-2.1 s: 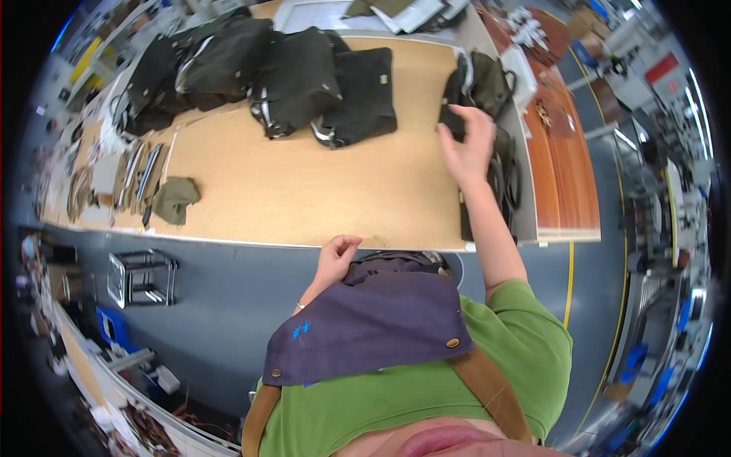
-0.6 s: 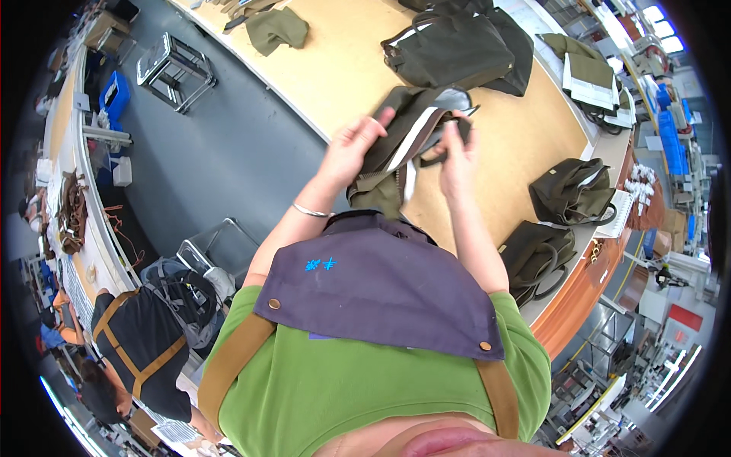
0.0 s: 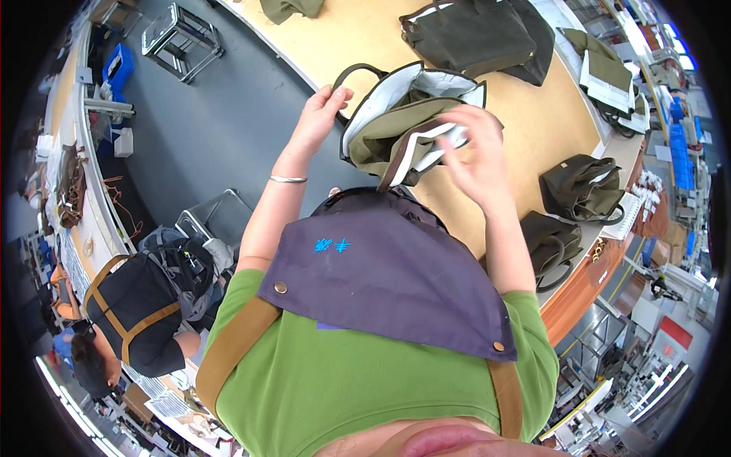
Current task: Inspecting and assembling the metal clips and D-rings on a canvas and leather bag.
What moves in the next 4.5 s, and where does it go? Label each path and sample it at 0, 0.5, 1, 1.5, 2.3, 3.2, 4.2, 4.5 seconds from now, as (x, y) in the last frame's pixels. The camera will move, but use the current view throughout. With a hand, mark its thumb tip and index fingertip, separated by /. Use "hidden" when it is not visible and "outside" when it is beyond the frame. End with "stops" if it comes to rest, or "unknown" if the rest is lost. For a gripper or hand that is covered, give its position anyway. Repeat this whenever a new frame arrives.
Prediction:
dark olive canvas bag with lining: (409, 128) (416, 125) (415, 127) (413, 121) (406, 142) stops
left hand: (344, 88)/(353, 95) (398, 161)/(395, 122) (404, 158)/(410, 139) (427, 155)/(425, 148) (415, 129)/(408, 122) (417, 130)/(405, 126) stops
right hand: (446, 143)/(446, 118) (427, 102)/(425, 95) (415, 113)/(418, 109) (428, 109)/(422, 106) (434, 114)/(425, 113) (432, 114)/(422, 114) (431, 130)/(426, 124) (433, 128)/(430, 125)

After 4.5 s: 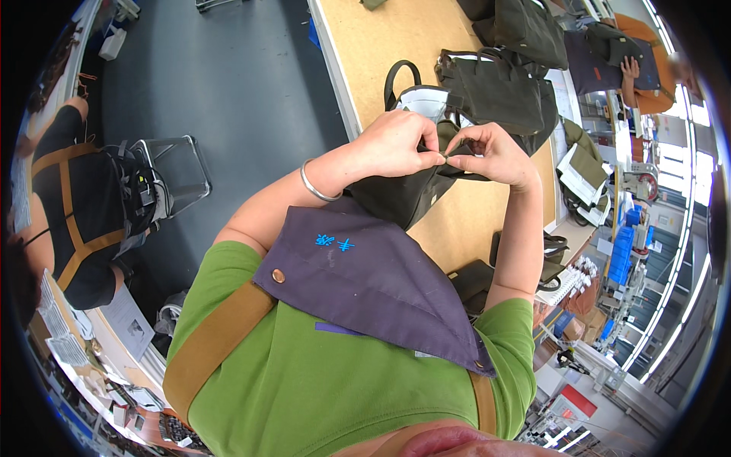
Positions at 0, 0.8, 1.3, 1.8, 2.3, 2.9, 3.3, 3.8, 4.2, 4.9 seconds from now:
dark olive canvas bag with lining: (413, 167) (413, 164) (413, 152) (410, 153) (412, 152) (412, 151) (410, 152) (409, 150) (408, 149) (399, 151)
left hand: (438, 162)/(426, 154) (435, 159)/(435, 147) (440, 147)/(432, 136) (433, 147)/(426, 136) (434, 136)/(423, 135) (435, 136)/(424, 135) (436, 137)/(423, 136) (435, 139)/(426, 136) (430, 142)/(425, 137) (429, 145)/(429, 137)
right hand: (452, 162)/(450, 158) (449, 160)/(446, 154) (450, 142)/(445, 135) (444, 119)/(441, 125) (450, 131)/(447, 128) (451, 132)/(449, 129) (452, 133)/(449, 128) (440, 139)/(449, 136) stops

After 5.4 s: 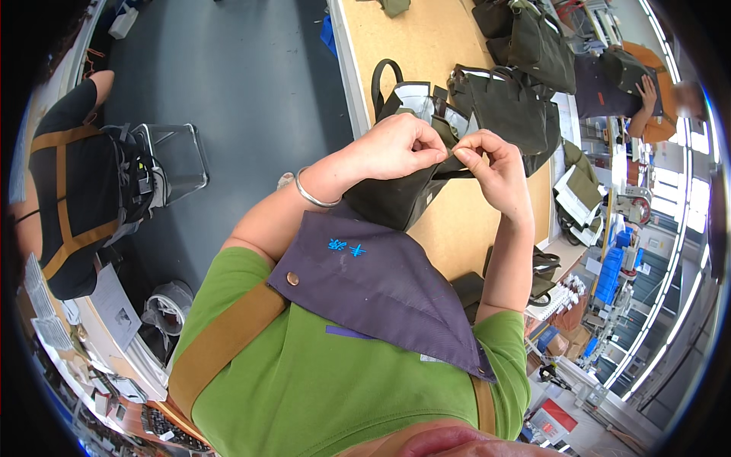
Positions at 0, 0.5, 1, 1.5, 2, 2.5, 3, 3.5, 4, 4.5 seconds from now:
dark olive canvas bag with lining: (409, 166) (408, 164) (408, 162) (408, 162) (405, 161) (410, 157) (418, 143) (436, 139) (434, 136) (435, 133)
left hand: (441, 158)/(440, 155) (439, 159)/(438, 157) (436, 154)/(434, 154) (435, 157)/(436, 156) (433, 165)/(433, 162) (432, 160)/(433, 152) (367, 139)/(383, 130) (417, 159)/(418, 153) (414, 145)/(424, 134) (426, 142)/(429, 141)
right hand: (456, 154)/(458, 151) (454, 154)/(456, 152) (448, 160)/(452, 153) (448, 163)/(452, 153) (447, 164)/(449, 151) (450, 147)/(446, 142) (446, 185)/(449, 176) (462, 194)/(463, 186) (424, 168)/(427, 162) (421, 165)/(425, 161)

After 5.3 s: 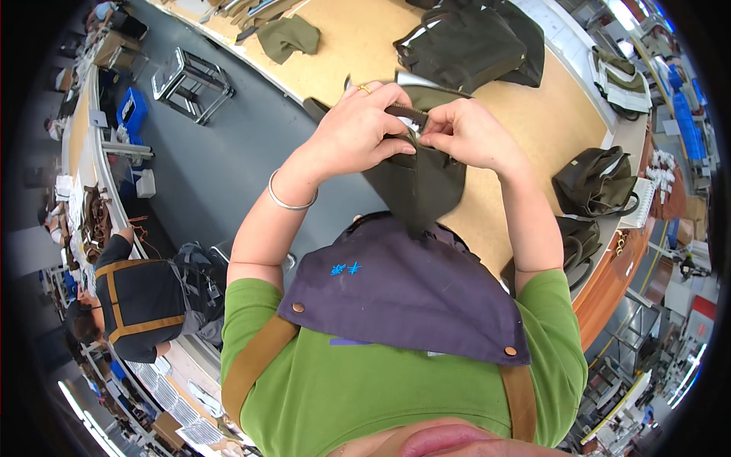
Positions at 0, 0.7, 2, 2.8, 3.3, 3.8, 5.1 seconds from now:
left hand: (402, 149)/(401, 140) (402, 149)/(405, 136) (407, 151)/(396, 134) (410, 155)/(402, 138) (415, 143)/(407, 132) (418, 136)/(406, 129) (425, 138)/(414, 135)
right hand: (425, 141)/(431, 141) (429, 150)/(429, 149) (435, 151)/(425, 145) (439, 153)/(431, 152) (430, 159)/(441, 161) (429, 160)/(446, 159) (439, 141)/(436, 140)

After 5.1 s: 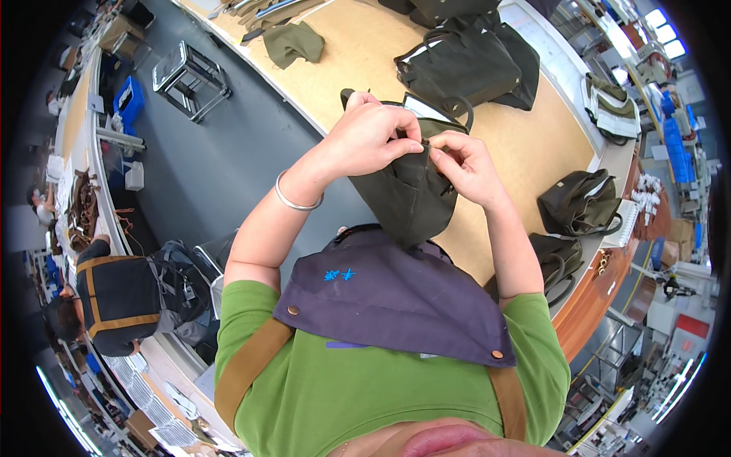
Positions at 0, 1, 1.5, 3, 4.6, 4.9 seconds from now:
left hand: (417, 150)/(407, 147) (420, 158)/(418, 156) (419, 148)/(411, 147) (422, 148)/(417, 146) (394, 150)/(392, 147) (403, 173)/(408, 163)
right hand: (430, 155)/(427, 154) (436, 154)/(430, 152) (434, 155)/(430, 153) (429, 156)/(425, 154) (427, 197)/(438, 170) (438, 185)/(435, 167)

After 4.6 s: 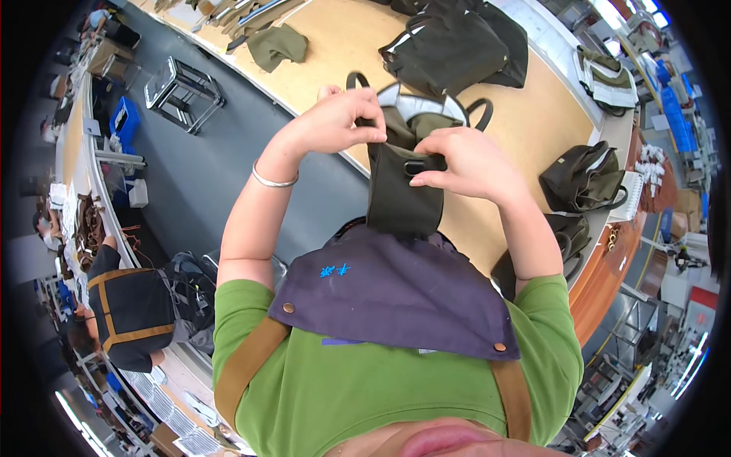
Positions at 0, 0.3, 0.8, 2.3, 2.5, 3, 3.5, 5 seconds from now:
dark olive canvas bag with lining: (408, 163) (407, 165) (409, 169) (400, 170) (398, 170) stops
left hand: (382, 140)/(380, 137) (394, 162)/(398, 151) (402, 171)/(406, 164) (386, 162)/(395, 152) (388, 159)/(397, 152) (397, 156)/(399, 155) (405, 156)/(403, 160) (377, 158)/(373, 148)
right hand: (419, 184)/(430, 155) (430, 171)/(427, 153) (426, 155)/(432, 157) (427, 157)/(423, 157) (424, 158)/(424, 159) (422, 157)/(423, 159) (416, 156)/(421, 160) (425, 152)/(425, 147)

